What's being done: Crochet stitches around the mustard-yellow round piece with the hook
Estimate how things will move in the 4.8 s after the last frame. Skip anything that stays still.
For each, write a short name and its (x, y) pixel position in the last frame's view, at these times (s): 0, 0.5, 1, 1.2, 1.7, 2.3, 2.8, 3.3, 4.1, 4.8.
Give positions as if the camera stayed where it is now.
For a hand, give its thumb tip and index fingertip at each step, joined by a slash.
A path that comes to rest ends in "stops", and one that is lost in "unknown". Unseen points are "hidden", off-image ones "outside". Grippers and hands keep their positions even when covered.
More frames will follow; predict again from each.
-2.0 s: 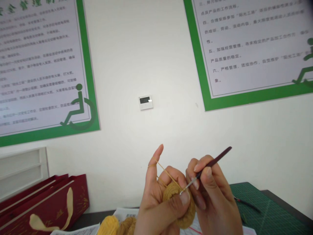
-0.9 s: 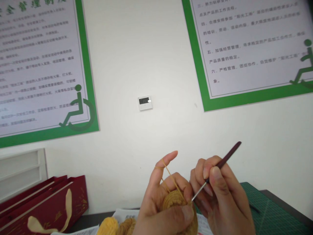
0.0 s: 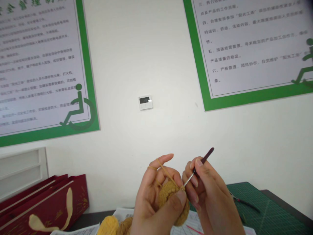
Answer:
crochet hook with dark red handle: (198, 168) (189, 173) (189, 170) (189, 170) (184, 174) (184, 171) (198, 169) (221, 180) (228, 186) (228, 185)
mustard-yellow round crochet piece: (174, 203) (172, 200) (173, 196) (173, 196) (180, 200) (179, 198) (174, 196) (170, 193) stops
left hand: (183, 186)/(170, 157) (185, 187)/(166, 152) (184, 186)/(142, 145) (175, 184)/(145, 146) (169, 176)/(152, 150) (168, 177)/(151, 153) (167, 175)/(148, 154) (166, 175)/(141, 151) (165, 173)/(133, 149) (167, 173)/(132, 149)
right hand: (194, 158)/(193, 177) (184, 160)/(186, 181) (181, 161)/(183, 180) (184, 159)/(183, 179) (180, 163)/(178, 178) (180, 162)/(177, 173) (191, 162)/(188, 177) (202, 175)/(194, 181) (202, 177)/(196, 183) (200, 176)/(194, 181)

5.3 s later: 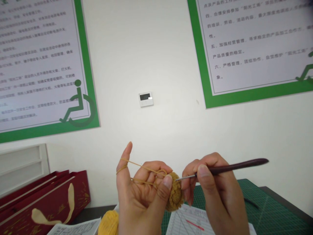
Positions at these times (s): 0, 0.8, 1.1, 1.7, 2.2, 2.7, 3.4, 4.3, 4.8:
crochet hook with dark red handle: (219, 170) (199, 163) (198, 163) (213, 173) (197, 168) (200, 173) (202, 170) (200, 170) (201, 165)
mustard-yellow round crochet piece: (174, 192) (175, 197) (174, 196) (174, 195) (175, 195) (178, 206) (183, 208) (177, 211) (177, 199)
left hand: (167, 171)/(129, 145) (168, 172)/(128, 145) (167, 172)/(129, 145) (168, 174)/(133, 143) (172, 174)/(141, 145) (170, 179)/(144, 145) (175, 182)/(149, 144) (169, 183)/(148, 144) (147, 166)/(149, 163)
right hand: (202, 164)/(196, 178) (190, 156)/(189, 176) (189, 155)/(188, 173) (198, 165)/(191, 178) (190, 158)/(189, 176) (187, 169)/(183, 175) (196, 166)/(189, 173) (194, 166)/(186, 175) (199, 159)/(191, 171)

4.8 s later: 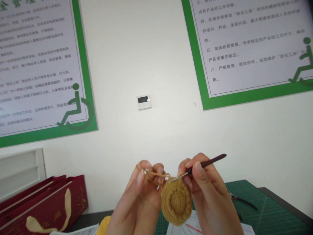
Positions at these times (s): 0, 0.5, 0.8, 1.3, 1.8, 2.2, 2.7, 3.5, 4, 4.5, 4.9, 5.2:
crochet hook with dark red handle: (199, 167) (196, 166) (198, 169) (211, 171) (207, 170) (210, 172) (238, 188) (238, 193) (239, 196) (228, 181) (200, 170) (192, 169)
mustard-yellow round crochet piece: (176, 201) (177, 194) (177, 199) (178, 199) (175, 199) (175, 200) (172, 197) stops
left hand: (147, 169)/(149, 166) (161, 168)/(163, 157) (177, 185)/(162, 153) (181, 188)/(161, 154) (179, 188)/(160, 157) (181, 188)/(159, 153) (177, 184)/(154, 152) (177, 185)/(139, 147) (178, 185)/(137, 145) (177, 188)/(131, 145) (174, 188)/(129, 145) (173, 186)/(129, 145)
right hand: (197, 161)/(189, 173) (196, 160)/(187, 171) (195, 163)/(186, 172) (202, 167)/(194, 172) (199, 165)/(192, 173) (201, 167)/(194, 173) (212, 177)/(206, 184) (205, 180)/(199, 187) (198, 186)/(195, 194) (203, 175)/(201, 186) (190, 162)/(192, 177) (188, 159)/(187, 181)

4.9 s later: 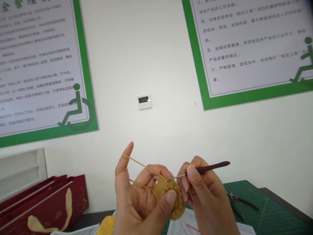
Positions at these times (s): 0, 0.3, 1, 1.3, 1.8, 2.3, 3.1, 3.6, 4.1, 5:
crochet hook with dark red handle: (198, 171) (190, 170) (206, 209) (215, 198) (195, 172) (221, 190) (196, 203) (192, 170) (203, 168) (219, 175)
mustard-yellow round crochet piece: (169, 198) (170, 198) (171, 199) (182, 212) (177, 212) (179, 212) (179, 214) (175, 210) (175, 212) (175, 214)
left hand: (172, 188)/(128, 145) (171, 186)/(128, 145) (174, 190)/(129, 148) (179, 200)/(153, 152) (175, 201)/(148, 147) (176, 204)/(169, 155) (177, 201)/(170, 156) (177, 199)/(166, 155) (178, 200)/(168, 158) (177, 201)/(169, 160)
right hand: (188, 163)/(191, 178) (187, 160)/(186, 181) (182, 192)/(180, 195) (197, 196)/(195, 193) (196, 164)/(190, 180) (210, 192)/(204, 191) (196, 196)/(191, 197) (190, 165)/(188, 179) (202, 168)/(193, 173) (214, 182)/(205, 184)

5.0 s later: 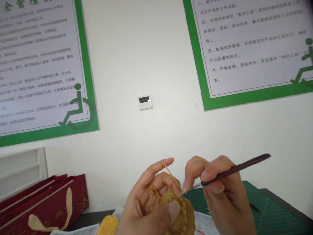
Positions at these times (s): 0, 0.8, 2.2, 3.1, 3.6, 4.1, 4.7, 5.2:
crochet hook with dark red handle: (223, 174) (201, 207) (203, 204) (204, 169) (201, 170) (213, 179) (205, 174) (201, 171)
mustard-yellow round crochet piece: (178, 213) (175, 208) (179, 208) (170, 209) (170, 201) (172, 201) (173, 206) (179, 213)
left hand: (180, 200)/(172, 160) (176, 192)/(164, 155) (181, 191)/(171, 157) (175, 189)/(163, 155) (177, 186)/(165, 160) (183, 186)/(167, 160) (182, 191)/(166, 156) (183, 202)/(172, 156)
right hand: (217, 182)/(208, 184) (190, 207)/(193, 209) (198, 194)/(194, 197) (203, 163)/(195, 175) (192, 172)/(186, 174) (200, 181)/(194, 179) (201, 176)/(191, 179) (206, 164)/(195, 176)

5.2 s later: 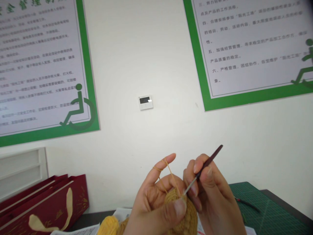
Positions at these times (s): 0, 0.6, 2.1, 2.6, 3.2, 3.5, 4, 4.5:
crochet hook with dark red handle: (202, 171) (195, 172) (231, 178) (239, 187) (207, 210) (194, 198) (224, 174) (190, 173)
mustard-yellow round crochet piece: (181, 213) (176, 209) (179, 193) (179, 196) (179, 198) (181, 195) (177, 194) (180, 199)
left hand: (184, 201)/(173, 156) (187, 195)/(180, 170) (182, 189)/(164, 162) unknown
right hand: (207, 164)/(196, 176) (192, 163)/(191, 185) (211, 178)/(205, 180) (210, 187)/(206, 186) (193, 213)/(196, 206) (188, 197)/(189, 203) (210, 171)/(201, 176) (190, 167)/(189, 183)

